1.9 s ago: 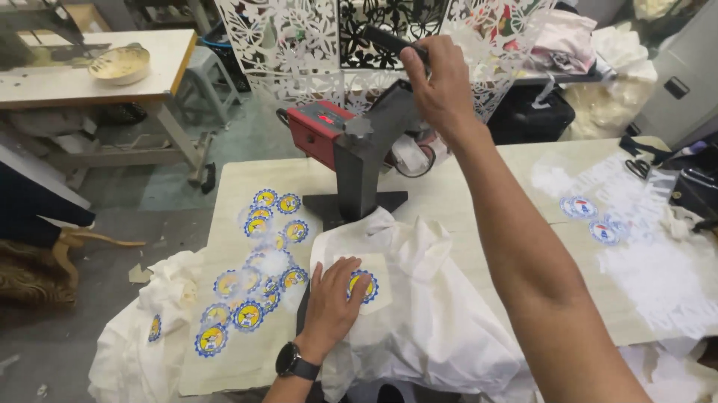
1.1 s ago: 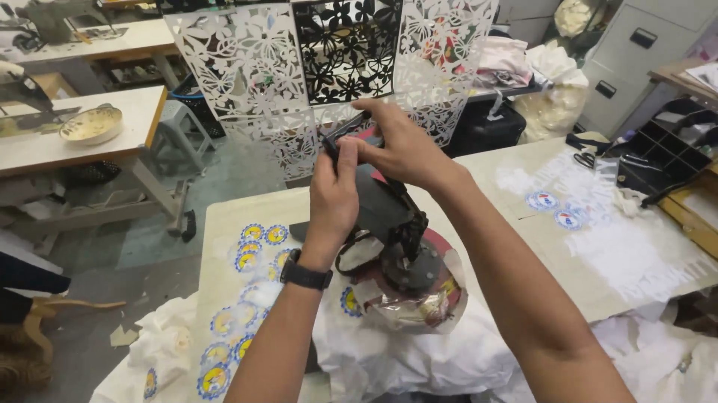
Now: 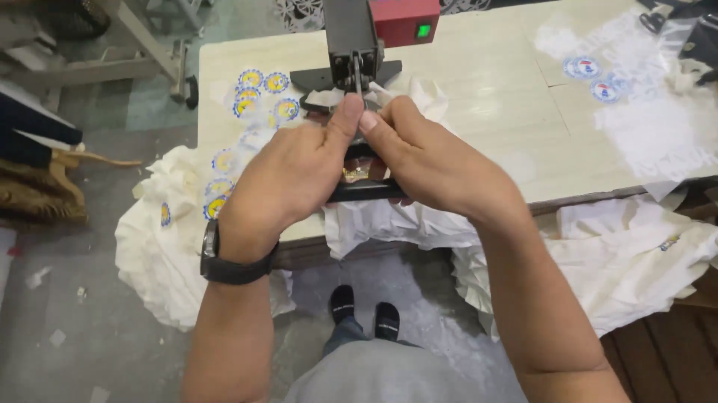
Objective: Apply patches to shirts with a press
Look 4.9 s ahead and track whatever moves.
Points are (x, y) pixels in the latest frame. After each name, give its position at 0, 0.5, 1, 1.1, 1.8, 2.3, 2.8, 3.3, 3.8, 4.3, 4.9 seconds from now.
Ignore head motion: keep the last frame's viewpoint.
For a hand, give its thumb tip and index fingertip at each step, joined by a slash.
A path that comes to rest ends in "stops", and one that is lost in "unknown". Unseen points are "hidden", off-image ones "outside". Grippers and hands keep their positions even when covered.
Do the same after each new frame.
heat press swing head with lever handle: (361, 101) (375, 102) (363, 88) (364, 63) (355, 76) (358, 72) (354, 69) (355, 74) (356, 83) (357, 78) (361, 77)
round blue and yellow patch: (215, 208) (215, 208) (215, 208) (215, 208) (215, 208) (215, 208) (215, 208) (215, 208) (232, 172) (238, 176) (238, 176)
left hand: (354, 92)/(338, 185) (371, 131)/(369, 186) (365, 136)/(353, 156) (362, 130)/(353, 151) (356, 142)/(345, 161) (355, 136)/(347, 158) (354, 132)/(347, 155) (307, 157)/(306, 154) (260, 178)/(239, 172) (365, 136)/(350, 150) (361, 125)/(353, 157)
right hand: (363, 112)/(384, 146) (380, 145)/(390, 181) (369, 142)/(383, 156) (371, 134)/(386, 152) (418, 3)/outside (388, 73)/(396, 87) (360, 139)/(374, 154) (358, 138)/(371, 153) (362, 143)/(374, 158) stops

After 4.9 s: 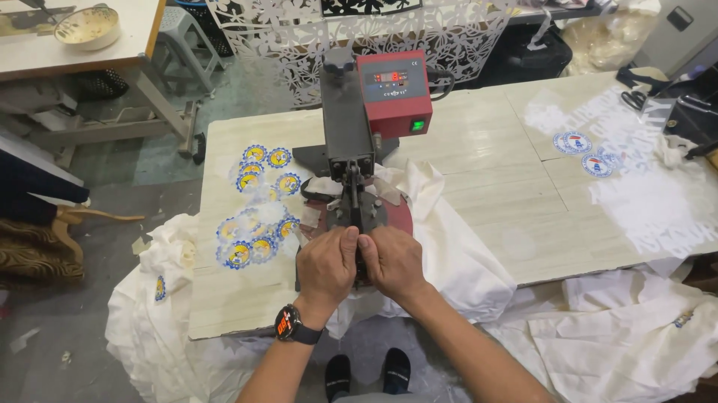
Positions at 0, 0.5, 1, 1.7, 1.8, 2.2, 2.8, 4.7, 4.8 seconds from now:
white shirt with pocket badge: (438, 257) (438, 257) (438, 257) (438, 257) (438, 257) (438, 257) (438, 257) (385, 248) (386, 250)
left hand: (355, 228)/(348, 255) (354, 228)/(348, 253) (353, 230)/(346, 255) (345, 235)/(342, 254) (348, 233)/(342, 256) (349, 231)/(342, 257) (350, 256)/(343, 238) (319, 179)/(318, 181) (333, 177)/(336, 182)
right hand: (361, 239)/(371, 253) (359, 240)/(369, 253) (360, 240)/(370, 255) (405, 104)/(398, 83) (405, 106)/(399, 87) (406, 112)/(396, 89) (364, 251)/(363, 236) unknown

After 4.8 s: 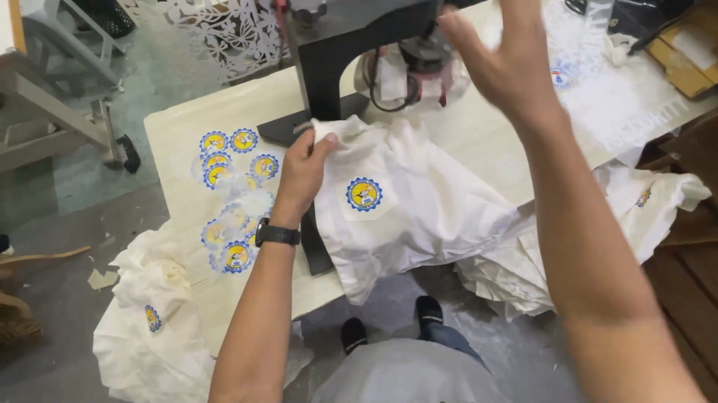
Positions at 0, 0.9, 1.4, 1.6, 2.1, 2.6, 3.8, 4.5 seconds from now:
white shirt with pocket badge: (402, 201) outside (650, 196) (630, 205) (597, 219) (616, 224) stops
white shirt with pocket badge: (151, 321) (151, 321) (151, 321) (151, 321) (151, 321) (151, 321) (120, 353) outside
left hand: (330, 138)/(331, 144) outside (614, 225)/(601, 191) (599, 229)/(590, 189) (580, 231)/(576, 192) (551, 262)/(541, 256) (116, 302)/(111, 314) (127, 397)/(145, 388)

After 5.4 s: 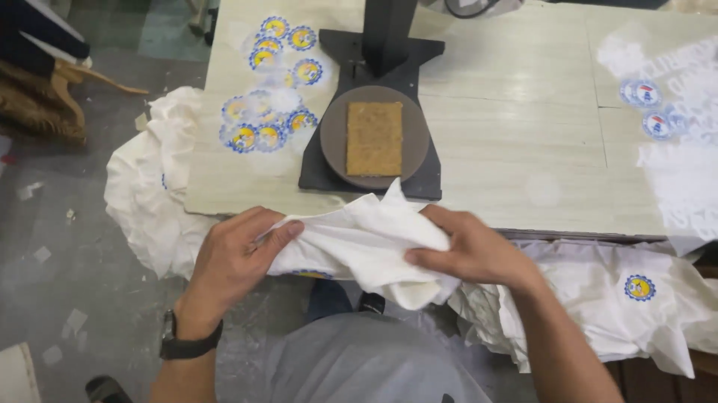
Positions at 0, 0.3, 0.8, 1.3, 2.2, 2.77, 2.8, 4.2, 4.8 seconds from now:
heat press swing head with lever handle: (466, 6) (466, 6) (466, 6) (466, 6) (466, 6) hidden hidden outside (446, 30)
white shirt with pocket badge: (365, 246) (409, 153) (402, 141) (415, 144) (415, 164) (410, 170) (409, 169) (419, 192) (419, 192)
left hand: (296, 224)/(292, 235) (325, 112)/(313, 117) (327, 88)/(323, 109) (323, 112)/(314, 115) (379, 115)/(379, 112) (285, 122)/(277, 116) (291, 112)/(287, 105) outside outside
right hand: (409, 261)/(412, 236) (470, 119)/(473, 106) (422, 128)/(446, 125) (437, 123)/(455, 106) (394, 116)/(387, 100) (399, 116)/(391, 99) (395, 117)/(388, 97) outside outside

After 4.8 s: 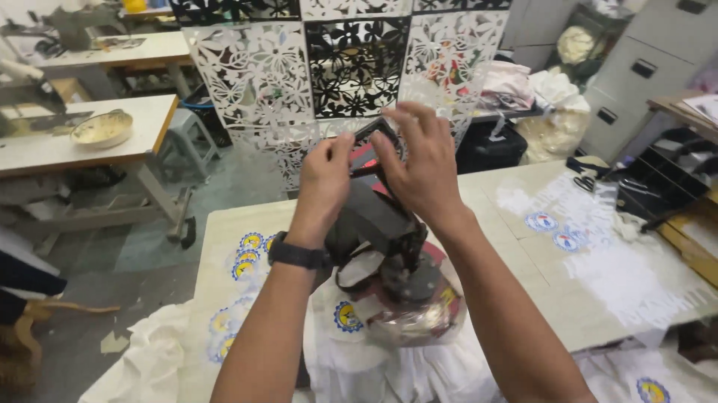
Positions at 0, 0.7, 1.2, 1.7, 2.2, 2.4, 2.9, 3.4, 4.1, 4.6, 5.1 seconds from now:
heat press swing head with lever handle: (387, 229) (344, 277) (355, 279) (353, 269) (355, 262) (353, 270) (352, 269) (353, 265) (351, 261) (350, 262) (345, 258)
left hand: (351, 134)/(355, 157) (244, 178)/(308, 209) (371, 329)/(362, 388) (361, 337)/(355, 370) (359, 324)/(347, 349) (358, 326)/(345, 352) (353, 329)/(344, 344) (356, 325)/(344, 349) stops
right hand: (376, 137)/(378, 120) (394, 171)/(365, 218) (371, 335)/(381, 395) (369, 334)/(379, 370) (367, 317)/(373, 340) (391, 248)/(402, 259) (403, 202)/(390, 187) (375, 263)/(388, 274) (359, 323)/(372, 344) stops

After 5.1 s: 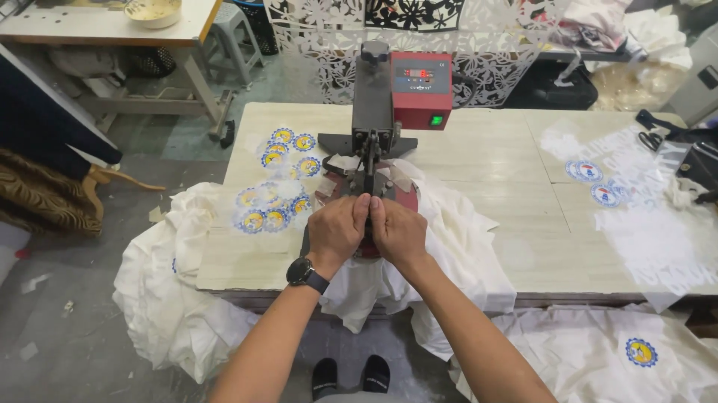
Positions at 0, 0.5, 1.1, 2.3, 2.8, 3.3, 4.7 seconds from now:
left hand: (369, 197)/(356, 220) (370, 195)/(358, 220) (371, 200)/(356, 222) (364, 212)/(352, 223) (364, 212)/(353, 223) (363, 213)/(351, 223) (299, 68)/(326, 95)
right hand: (371, 201)/(379, 223) (372, 202)/(381, 223) (373, 204)/(381, 225) (423, 119)/(424, 118) (422, 92)/(425, 79) (411, 103)/(418, 110) (316, 13)/outside

